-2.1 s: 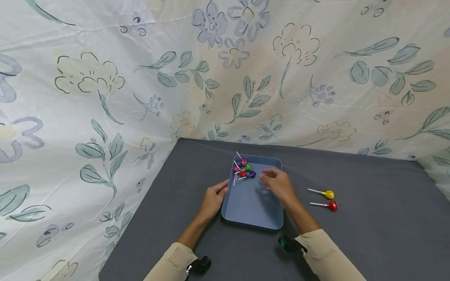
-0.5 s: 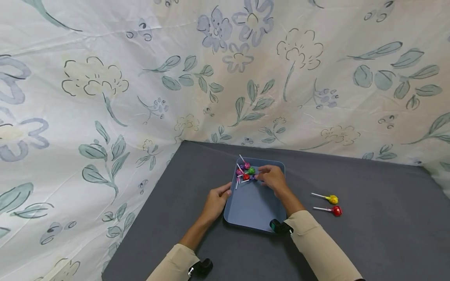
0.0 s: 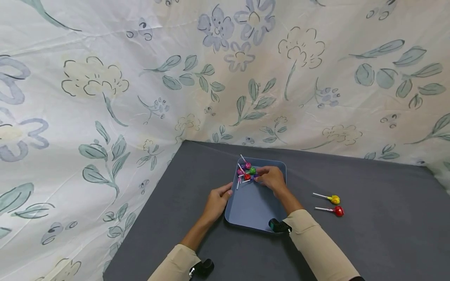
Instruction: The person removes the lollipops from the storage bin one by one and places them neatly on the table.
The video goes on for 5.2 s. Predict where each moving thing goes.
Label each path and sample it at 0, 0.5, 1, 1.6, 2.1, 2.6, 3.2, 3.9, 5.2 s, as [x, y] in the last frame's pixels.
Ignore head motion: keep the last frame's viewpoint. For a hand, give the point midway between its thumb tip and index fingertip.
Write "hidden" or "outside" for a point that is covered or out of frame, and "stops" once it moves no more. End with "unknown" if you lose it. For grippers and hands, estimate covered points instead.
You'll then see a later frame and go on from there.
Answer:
purple lollipop: [256, 178] [256, 179] [257, 178] [260, 175] [267, 178] [274, 183] [289, 188] [301, 199] [318, 212]
right hand: [258, 176] [257, 177] [258, 177] [260, 175] [267, 178] [274, 182] [290, 189] [302, 198] [320, 212]

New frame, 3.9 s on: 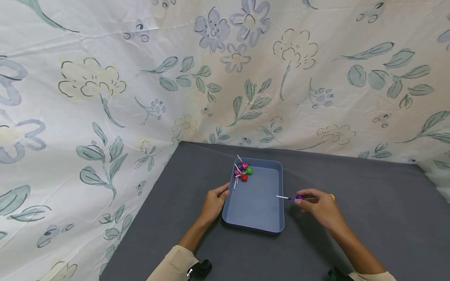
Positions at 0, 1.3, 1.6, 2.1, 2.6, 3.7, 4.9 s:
purple lollipop: [297, 198] [314, 211] [318, 214] [327, 217] [335, 220] [338, 223] hidden
right hand: [298, 197] [315, 210] [320, 214] [328, 216] [336, 218] [337, 219] [318, 200]

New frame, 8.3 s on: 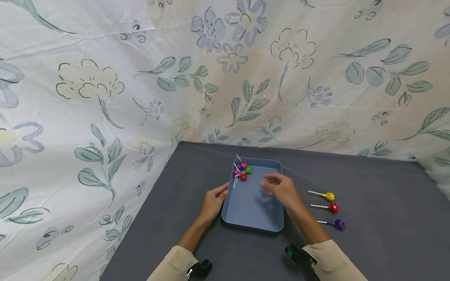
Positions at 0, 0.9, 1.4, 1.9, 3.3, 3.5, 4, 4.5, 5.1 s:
right hand: [264, 180] [258, 173] [257, 169] [254, 169] [249, 169] [249, 170] [249, 172] [252, 171] [256, 170]

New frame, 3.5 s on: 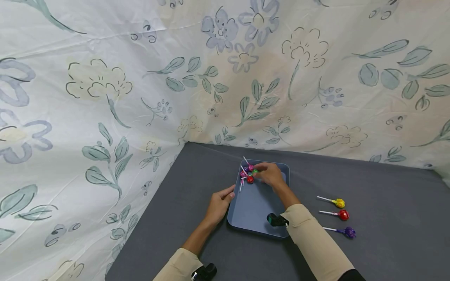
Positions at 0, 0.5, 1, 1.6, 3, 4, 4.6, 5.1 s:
green lollipop: [255, 173] [255, 174] [258, 173] [262, 173] [278, 184] [295, 198] [308, 206] [321, 212]
right hand: [256, 172] [256, 174] [259, 173] [264, 172] [277, 184] [295, 199] [308, 206] [319, 212]

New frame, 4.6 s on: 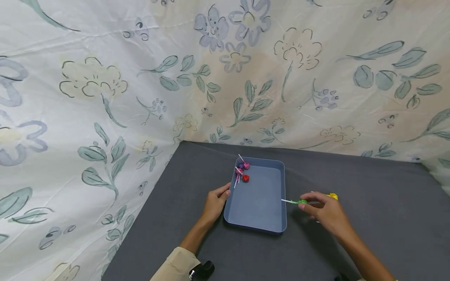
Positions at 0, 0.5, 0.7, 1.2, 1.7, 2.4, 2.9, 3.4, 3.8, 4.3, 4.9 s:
green lollipop: [302, 203] [314, 208] [318, 212] [325, 222] [335, 231] [346, 240] stops
right hand: [302, 203] [313, 208] [317, 212] [324, 220] [333, 230] [344, 240] [343, 240] [342, 227] [331, 217] [309, 206] [294, 194]

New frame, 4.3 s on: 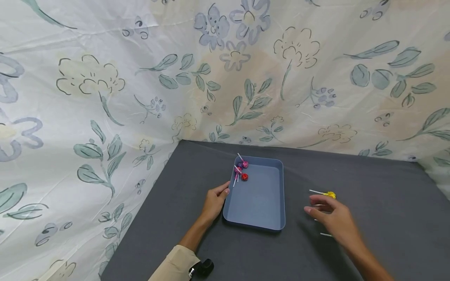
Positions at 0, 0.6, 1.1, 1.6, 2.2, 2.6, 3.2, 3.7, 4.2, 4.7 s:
right hand: [308, 203] [294, 191] [279, 187] [269, 183] [262, 181] [259, 178] [254, 174] [253, 173] [251, 173] [247, 175]

